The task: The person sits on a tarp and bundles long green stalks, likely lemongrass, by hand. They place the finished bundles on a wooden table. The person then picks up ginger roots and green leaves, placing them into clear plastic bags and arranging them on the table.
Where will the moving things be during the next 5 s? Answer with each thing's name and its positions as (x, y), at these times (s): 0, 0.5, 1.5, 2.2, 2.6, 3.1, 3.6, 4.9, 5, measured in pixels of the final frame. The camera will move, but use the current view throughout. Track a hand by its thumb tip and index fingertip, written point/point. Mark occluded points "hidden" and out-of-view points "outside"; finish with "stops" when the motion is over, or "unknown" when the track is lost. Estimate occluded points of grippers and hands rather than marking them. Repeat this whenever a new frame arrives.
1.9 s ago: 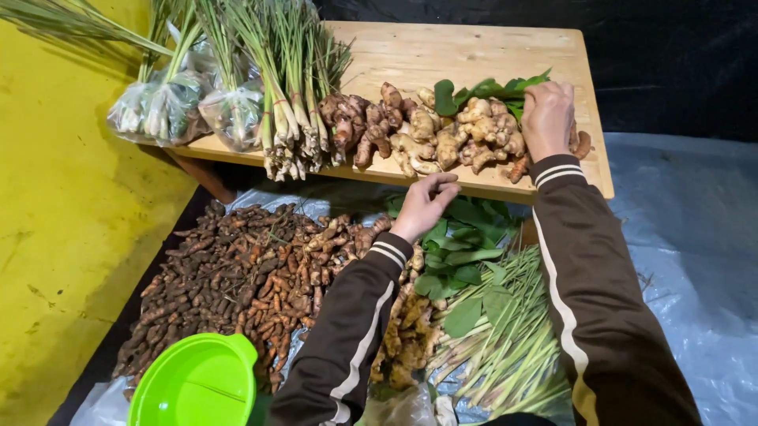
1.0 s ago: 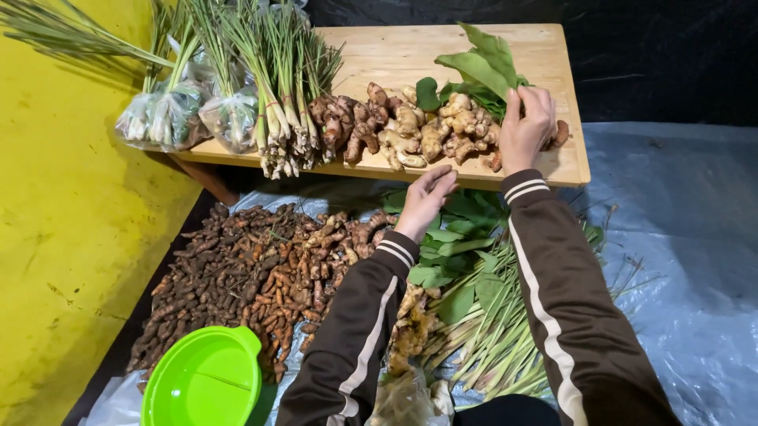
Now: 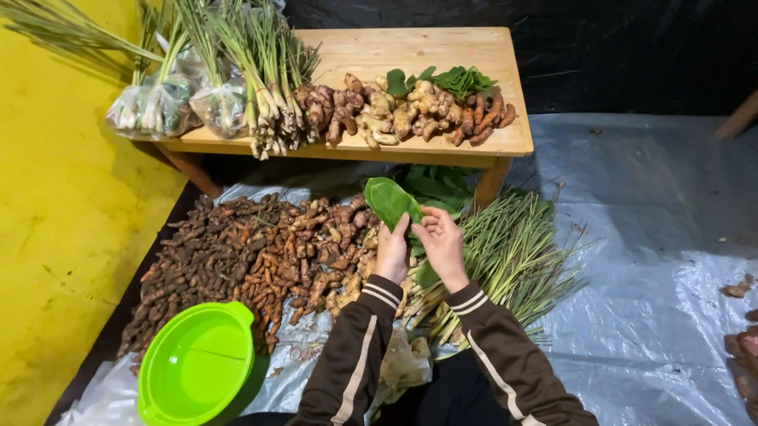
bunch of broad green leaves: (392, 205) (392, 230) (394, 233) (393, 237) (393, 241) (389, 243) (363, 266) (377, 277) (384, 276)
orange turmeric roots: (494, 111) (494, 111) (494, 111) (494, 111) (498, 96) (488, 99) (422, 239) (384, 305) (389, 304)
clear plastic bag with spices: (403, 363) (403, 363) (403, 363) (403, 363) (403, 363) (403, 363) (403, 363) (403, 363) (378, 338)
left hand: (403, 213)/(404, 210) (398, 233)/(401, 233) (401, 233)/(406, 234) (398, 238)/(403, 239) (399, 240)/(404, 241) (394, 244)/(399, 244) (369, 269)/(371, 265) (384, 317)/(367, 304) (400, 348)/(365, 326)
right hand: (413, 227)/(423, 209) (463, 140)/(482, 131) (469, 121)/(477, 99) (472, 119)/(474, 99) (465, 116)/(474, 100) (487, 107)/(493, 95) (441, 224)/(430, 228) (394, 295)/(389, 283) (399, 296)/(395, 284)

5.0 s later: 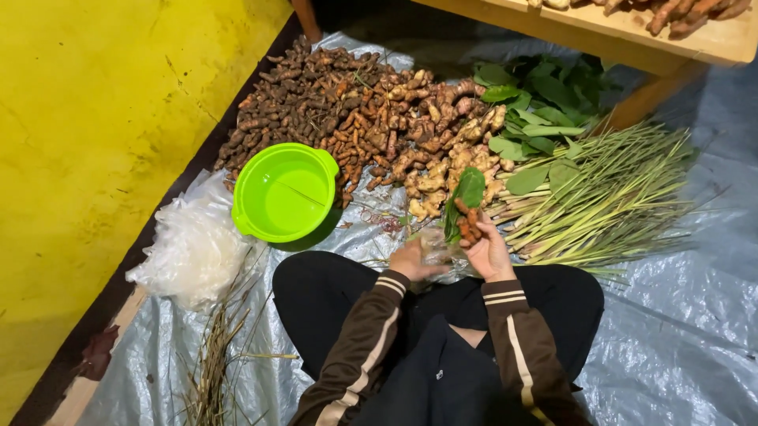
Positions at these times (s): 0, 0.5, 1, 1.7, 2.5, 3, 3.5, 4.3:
bunch of broad green leaves: (467, 195) (462, 206) (437, 225) (434, 224) (432, 229) (431, 226) (440, 229) (437, 235)
orange turmeric roots: (468, 222) (460, 231) (455, 227) hidden hidden hidden (449, 245) (448, 253)
clear plastic bag with spices: (436, 253) (449, 240) (449, 234) (451, 234) (450, 236) (444, 236) (445, 239) (444, 244)
left hand: (454, 270)/(423, 239) (421, 222)/(431, 225) (424, 218)/(434, 226) (421, 218)/(427, 224) (422, 221)/(422, 216) (411, 212)/(412, 215) (417, 209)/(420, 208) (424, 216)/(428, 212)
right hand: (476, 220)/(475, 207) (467, 233)/(473, 221) (452, 236)/(447, 221) (428, 232)/(447, 231) (437, 235)/(436, 223) (439, 233)/(443, 228) (458, 40)/(457, 40) outside

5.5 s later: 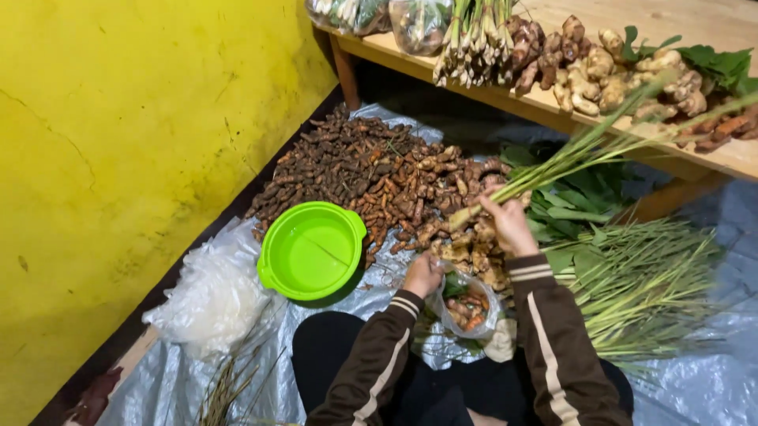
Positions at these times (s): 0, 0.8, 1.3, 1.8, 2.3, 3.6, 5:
clear plastic bag with spices: (465, 306) (465, 300) (466, 303) (452, 304) (449, 307) (464, 310) (460, 313)
small bunch of lemongrass stalks: (557, 166) (421, 241) (420, 253) (428, 249) (420, 229) (415, 261) (407, 268)
left hand: (441, 268)/(436, 266) (448, 276)/(439, 259) (444, 272)/(423, 269) (457, 282)/(443, 289) (444, 280)/(445, 271) (464, 292)/(457, 288) (451, 298)/(448, 285)
right hand: (480, 194)/(483, 187) (453, 291)/(454, 278) (489, 305)/(498, 280) (455, 290)/(453, 267) (447, 272)/(451, 265) (467, 274)/(470, 271) (452, 311)/(452, 302)

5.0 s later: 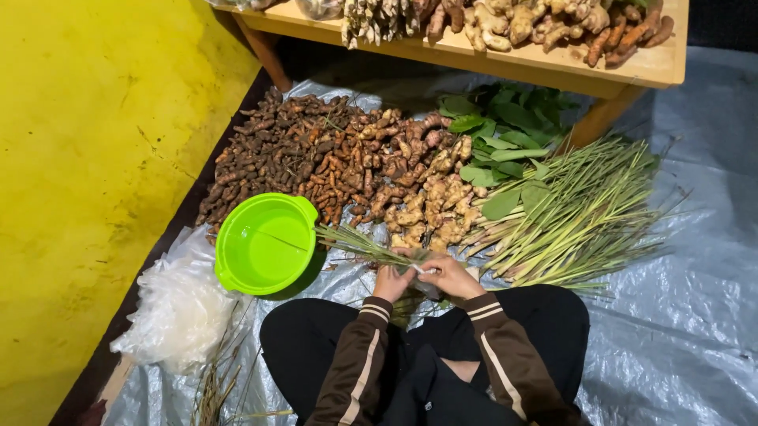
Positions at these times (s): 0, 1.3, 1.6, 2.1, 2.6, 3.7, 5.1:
clear plastic bag with spices: (428, 282) (426, 278) (425, 277) (427, 273) (430, 272) (432, 266) (411, 264)
small bunch of lemongrass stalks: (370, 247) (354, 248) (356, 247) (363, 239) (363, 235) (365, 227) (350, 138)
left hand: (418, 268)/(412, 257) (403, 276)/(398, 282) (407, 273)/(400, 277) (401, 273)/(398, 273) (400, 272)/(399, 275) (423, 254)/(423, 259) (375, 235)/(389, 242)
right hand: (419, 281)/(418, 272) (433, 268)/(429, 267) (432, 265)/(430, 261) (441, 252)/(443, 253) (443, 250)/(444, 252) (453, 240)/(450, 248) (421, 259)/(434, 232)

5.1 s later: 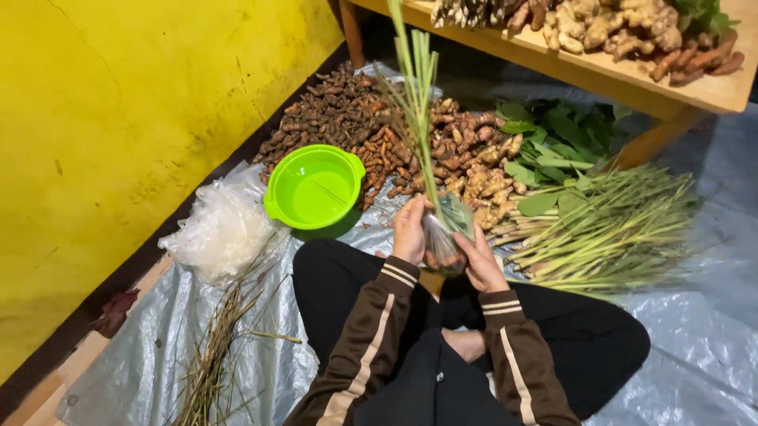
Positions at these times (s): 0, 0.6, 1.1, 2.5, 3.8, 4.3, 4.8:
bunch of broad green leaves: (456, 217) (444, 112) outside hidden hidden hidden hidden
clear plastic bag with spices: (445, 234) (422, 134) outside outside hidden hidden hidden
small bunch of lemongrass stalks: (417, 106) outside outside hidden hidden hidden hidden
few loose pale green leaves: hidden (438, 251) (438, 251) (438, 251) (448, 252) (464, 262) (461, 267)
left hand: (420, 197)/(432, 207) (427, 142)/(386, 104) outside (406, 219)/(409, 206) (396, 248)/(394, 239) (425, 267)/(422, 254) (436, 263)/(437, 259)
right hand: (455, 232)/(470, 213) (444, 148)/(450, 127) outside (449, 235)/(447, 237) (471, 260)/(478, 251) (474, 261)/(485, 262) (468, 279)/(478, 265)

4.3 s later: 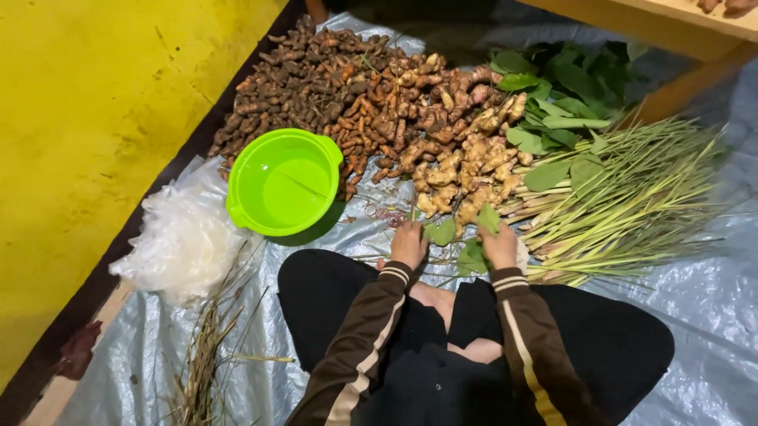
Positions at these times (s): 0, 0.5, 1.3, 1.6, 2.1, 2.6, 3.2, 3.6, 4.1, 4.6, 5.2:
few loose pale green leaves: (470, 234) (469, 241) (455, 249) (442, 242) stops
empty clear plastic bag: hidden hidden hidden hidden (203, 212) (213, 187) (379, 189) (424, 225) (424, 222) (428, 222) (417, 239)
left hand: (426, 239)/(422, 225) (438, 235)/(439, 230) (420, 225)/(423, 224) (343, 187)/(346, 186) (240, 224)/(216, 215) (251, 205)/(253, 204) (370, 209)/(370, 201) (410, 233)/(414, 241) (419, 217)/(394, 189) (388, 206)/(391, 196) (379, 203)/(391, 204)
right hand: (479, 229)/(491, 228) (473, 248)/(483, 231) (475, 236)/(475, 229) (417, 226)/(416, 223) (340, 222)/(337, 220) (337, 199)/(332, 206) (419, 211)/(401, 173) (425, 227)/(432, 214) (458, 227)/(456, 212) (476, 213)/(454, 220) (446, 253)/(437, 231)

